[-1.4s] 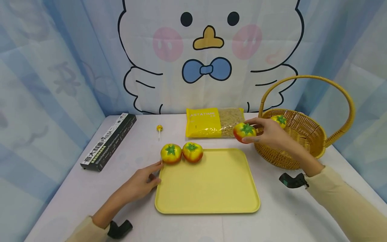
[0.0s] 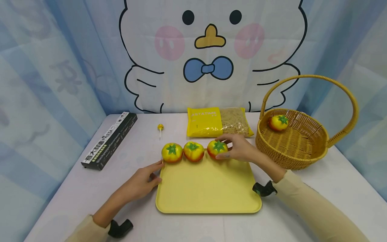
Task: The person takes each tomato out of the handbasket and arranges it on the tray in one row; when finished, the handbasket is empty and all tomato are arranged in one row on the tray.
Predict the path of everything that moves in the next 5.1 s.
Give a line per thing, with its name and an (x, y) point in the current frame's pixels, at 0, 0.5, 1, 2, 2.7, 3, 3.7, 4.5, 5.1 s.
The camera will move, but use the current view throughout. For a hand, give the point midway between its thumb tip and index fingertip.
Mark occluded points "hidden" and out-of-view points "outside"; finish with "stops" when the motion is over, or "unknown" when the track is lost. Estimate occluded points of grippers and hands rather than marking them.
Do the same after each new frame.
right hand: (217, 148) (214, 150) (214, 150) (232, 132) (268, 114) (276, 112) (283, 115) (282, 120) (281, 121)

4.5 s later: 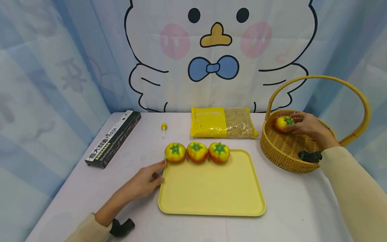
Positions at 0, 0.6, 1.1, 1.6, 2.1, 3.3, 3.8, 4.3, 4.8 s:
yellow-red tomato: (284, 124) (283, 124) (283, 124) (283, 121) (280, 120) (260, 129) (249, 137) (243, 149) (242, 151)
right hand: (288, 122) (287, 123) (285, 122) (285, 118) (281, 118) (262, 127) (251, 136) (243, 146) (242, 148)

